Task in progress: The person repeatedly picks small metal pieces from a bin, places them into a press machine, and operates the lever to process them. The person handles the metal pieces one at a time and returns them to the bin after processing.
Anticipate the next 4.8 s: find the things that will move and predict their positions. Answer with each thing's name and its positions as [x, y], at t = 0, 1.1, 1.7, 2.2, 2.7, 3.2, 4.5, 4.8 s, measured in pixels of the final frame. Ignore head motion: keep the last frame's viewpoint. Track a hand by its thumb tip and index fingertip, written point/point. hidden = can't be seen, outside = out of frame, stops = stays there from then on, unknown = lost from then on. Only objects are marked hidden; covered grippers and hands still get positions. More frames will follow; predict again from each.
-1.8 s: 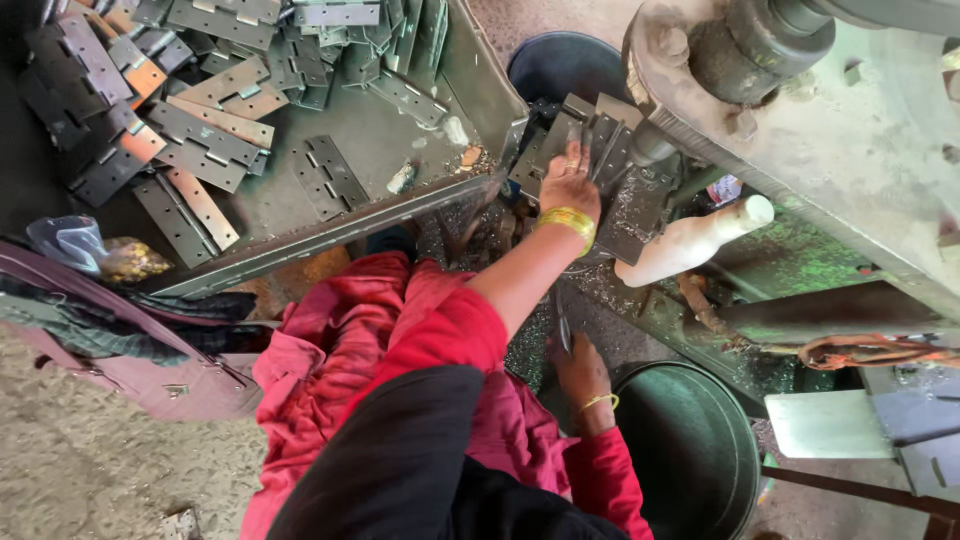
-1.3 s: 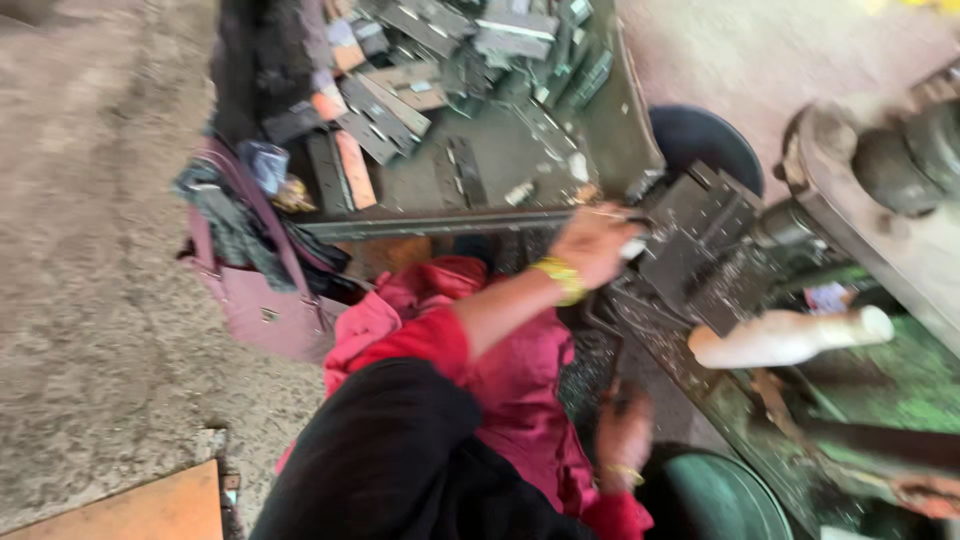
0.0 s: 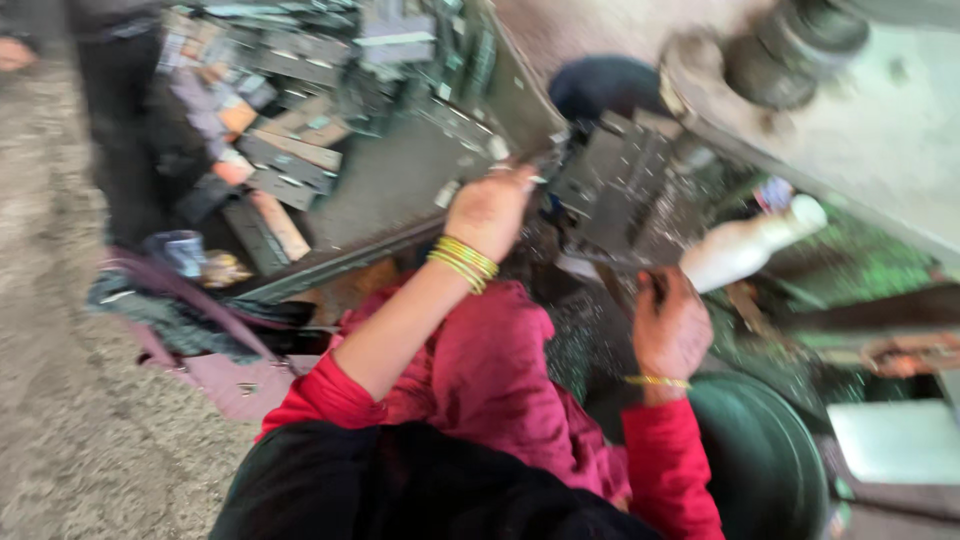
steel hinge: [528, 168] [629, 164] [636, 160] [632, 171] [639, 159] [618, 220] [628, 200] [618, 199]
metal press lever: [618, 297] [589, 338] [603, 332] [599, 331] [586, 337] [605, 312] [584, 342] [595, 334]
left hand: [521, 189]/[518, 185] [612, 241]/[613, 215] [607, 225]/[603, 205] [608, 220]/[620, 193] [622, 194]/[625, 170] [584, 255]/[593, 238] [596, 226]/[584, 210] [594, 242]/[590, 237]
right hand: [644, 275]/[650, 275] [577, 362]/[593, 367] [595, 359]/[607, 361] [586, 360]/[597, 365] [584, 360]/[597, 363] [626, 309]/[640, 293] [577, 361]/[593, 365] [584, 353]/[600, 358]

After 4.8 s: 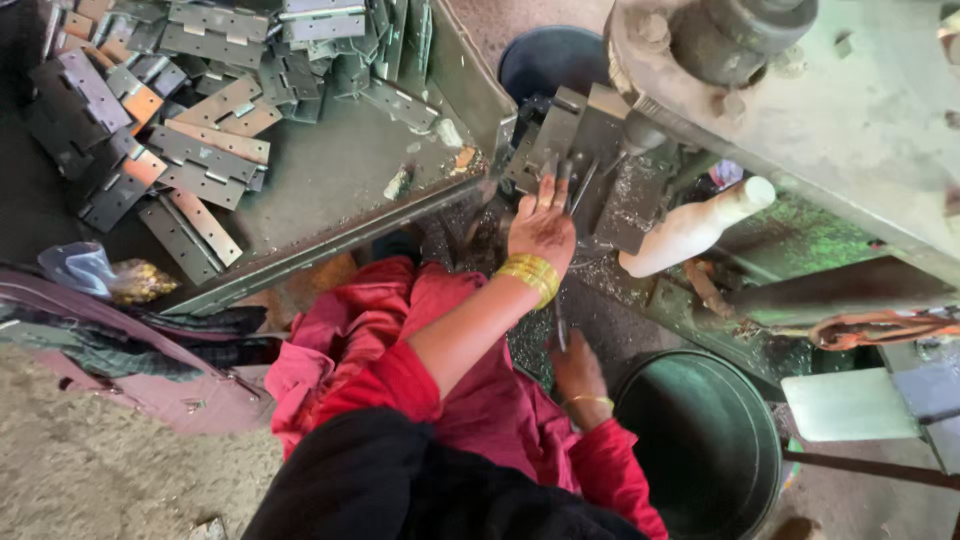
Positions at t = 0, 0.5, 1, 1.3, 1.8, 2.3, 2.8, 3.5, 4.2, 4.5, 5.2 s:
steel hinge: [574, 183] [580, 174] [587, 152] [591, 136] hidden hidden hidden hidden hidden hidden hidden
steel hinge: [199, 166] [199, 166] [199, 166] [199, 166] [199, 166] [206, 145] [568, 226] [595, 136] [594, 144] [594, 141] [593, 158]
metal press lever: [559, 320] [552, 323] [558, 317] [552, 324] [582, 300] [582, 300] [582, 300] [561, 314] [557, 317] [551, 324] [566, 310]
left hand: [553, 227]/[550, 223] [564, 214]/[564, 193] [564, 207]/[559, 207] [579, 174]/[580, 154] [307, 166]/[301, 161] [207, 156]/[192, 147] [564, 178]/[570, 172] [568, 208]/[570, 182] [557, 219]/[563, 192] [559, 226]/[567, 200] [580, 203]/[578, 186]
right hand: [549, 339]/[565, 342] [549, 347]/[560, 346] [548, 343]/[565, 343] [545, 346]/[558, 352] [619, 291]/[629, 278] [618, 275]/[622, 267] [601, 288]/[607, 280] [554, 335]/[570, 331] [548, 341]/[563, 348] [541, 344]/[552, 347] [554, 343]/[566, 348]

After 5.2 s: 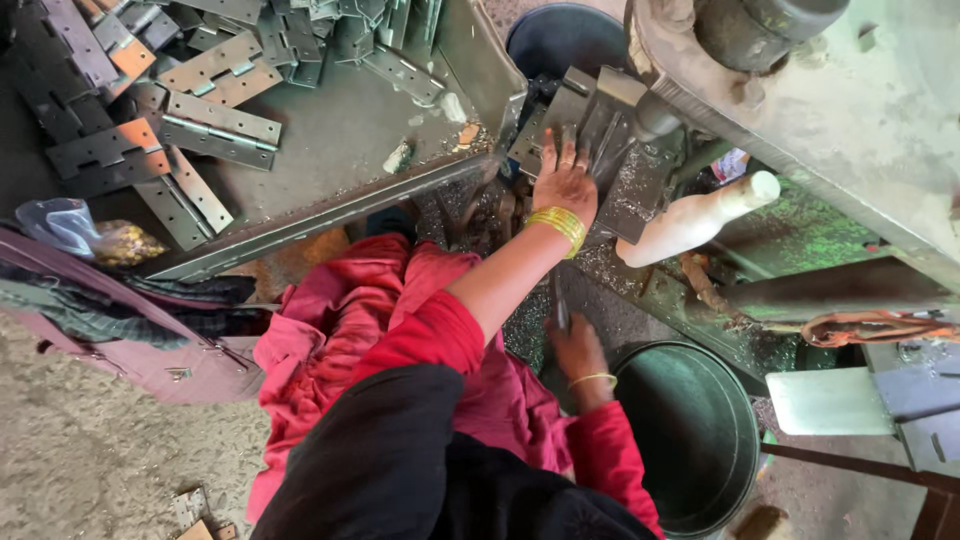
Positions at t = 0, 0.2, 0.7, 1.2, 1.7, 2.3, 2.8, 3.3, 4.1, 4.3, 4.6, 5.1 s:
steel hinge: [600, 143] [597, 131] [605, 122] [604, 111] [584, 191] [573, 190] [576, 174] [588, 163] [589, 158] [601, 141] [596, 141] [593, 122]
metal press lever: [559, 295] [546, 305] [550, 307] [551, 304] [574, 294] [567, 289] [546, 305] [552, 305] [542, 310] [559, 299] [545, 307] [550, 315]
left hand: [583, 189]/[581, 171] [582, 184]/[582, 157] [581, 167]/[582, 152] [587, 158]/[592, 139] [576, 192]/[581, 177] [564, 238]/[552, 220] [550, 216]/[550, 205] [559, 191]/[559, 161] [559, 201]/[559, 186] [577, 185]/[573, 176] [562, 187]/[566, 169] [585, 164]/[580, 137]
right hand: [546, 328]/[557, 334] [527, 331]/[541, 340] [540, 329]/[551, 333] [534, 327]/[548, 331] [597, 274]/[604, 263] [576, 281]/[587, 268] [533, 327]/[554, 329] [539, 327]/[555, 327] [530, 328]/[545, 335] [545, 324]/[559, 328] [528, 331]/[540, 333] [542, 325]/[557, 325]

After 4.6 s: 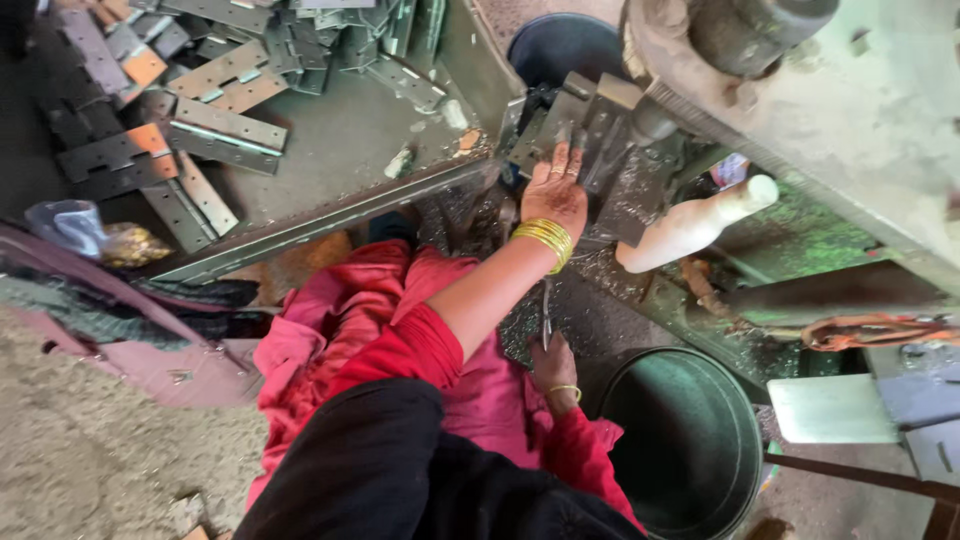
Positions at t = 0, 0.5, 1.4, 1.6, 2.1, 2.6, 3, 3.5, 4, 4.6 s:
steel hinge: [595, 147] [594, 127] hidden hidden hidden hidden hidden hidden hidden hidden
steel hinge: [189, 201] [189, 201] [189, 201] [191, 191] [298, 171] [443, 67] [539, 90] [599, 139] [602, 126] [590, 162]
metal press lever: [546, 312] [551, 320] [571, 296] [571, 296] [571, 296] [571, 296] [571, 296] [571, 296] [543, 312] [550, 313]
left hand: [562, 193]/[566, 175] [585, 170]/[580, 144] [359, 176]/[350, 157] [242, 191]/[195, 183] [310, 192]/[302, 165] [417, 110]/[420, 71] [517, 138]/[537, 116] [564, 244]/[581, 211] [569, 221]/[562, 201] [545, 174]/[552, 143]
right hand: [529, 336]/[541, 339] [543, 331]/[558, 331] [622, 287]/[628, 274] [619, 274]/[625, 266] [607, 272]/[612, 271] [595, 282]/[599, 279] [590, 286]/[594, 285] [584, 289]/[590, 286] [528, 338]/[541, 340] [540, 333]/[549, 333]

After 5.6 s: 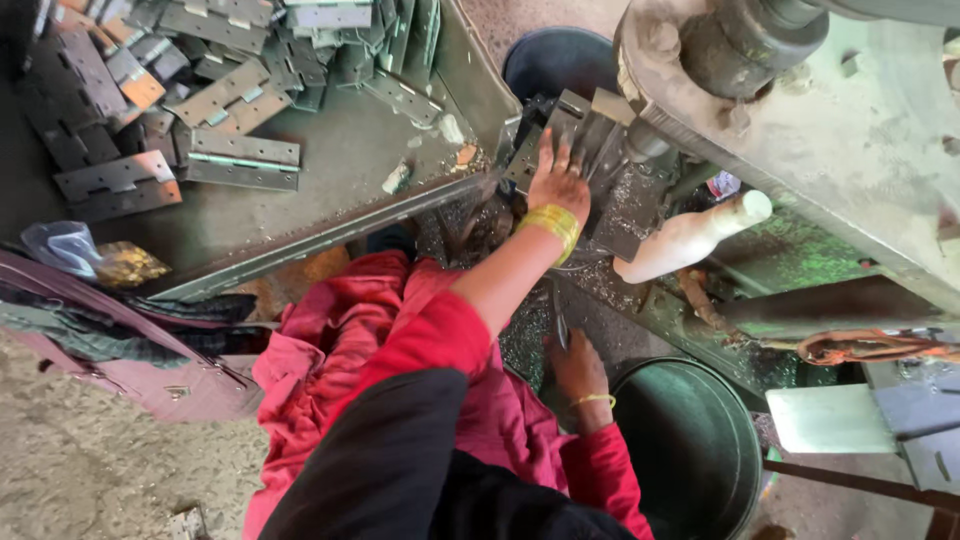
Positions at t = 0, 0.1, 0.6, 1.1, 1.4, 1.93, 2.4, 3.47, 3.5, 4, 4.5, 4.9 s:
steel hinge: [594, 147] [600, 142] [575, 196] [596, 192] [571, 209] [572, 193] [576, 183] [599, 141] [599, 140] hidden hidden hidden
steel hinge: [243, 160] [243, 160] [243, 160] [243, 160] [243, 160] [243, 160] [243, 160] [243, 160] [243, 160] [243, 160] [284, 166] [312, 184]
metal press lever: [558, 315] [547, 319] [575, 316] [575, 316] [575, 316] [547, 323] [551, 317] [545, 328] [544, 329] [565, 313] stops
left hand: [584, 186]/[579, 167] [592, 184]/[579, 172] [545, 234]/[552, 216] [619, 216]/[616, 187] [556, 250]/[545, 236] [551, 229]/[551, 222] [537, 212]/[557, 182] [586, 183]/[581, 163] [587, 178]/[583, 154] [433, 184]/[434, 187] [294, 169]/[290, 164] [316, 179]/[292, 181]
right hand: [546, 344]/[562, 350] [544, 348]/[557, 354] [589, 303]/[616, 277] [602, 297]/[624, 276] [586, 301]/[603, 279] [537, 342]/[552, 346] [543, 342]/[553, 345] [540, 343]/[555, 353] [537, 343]/[552, 354] [592, 320]/[613, 307] [622, 285]/[630, 282] [613, 288]/[621, 279]

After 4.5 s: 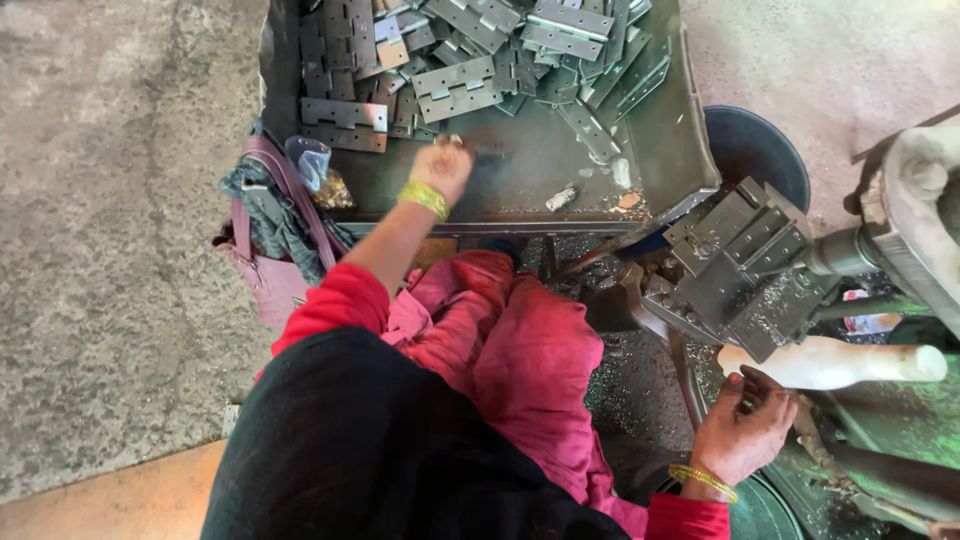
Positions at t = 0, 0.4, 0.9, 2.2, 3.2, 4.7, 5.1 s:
steel hinge: [470, 153] [481, 176] [557, 177] [763, 246] [755, 253] [704, 295] [725, 272]
metal press lever: [686, 378] [686, 378] [686, 378] [619, 385] [625, 383] [660, 381] [623, 386]
left hand: [462, 155]/[459, 149] [473, 170]/[452, 164] [522, 173]/[523, 160] [678, 306]/[686, 281] [707, 279]/[736, 256] [672, 325]/[684, 284] [689, 295]/[685, 279]
right hand: [736, 379]/[744, 381] [729, 380]/[742, 374] [717, 376]/[734, 370] [606, 396]/[609, 405] [600, 403]/[601, 404] [634, 387]/[661, 375] [602, 396]/[613, 405]

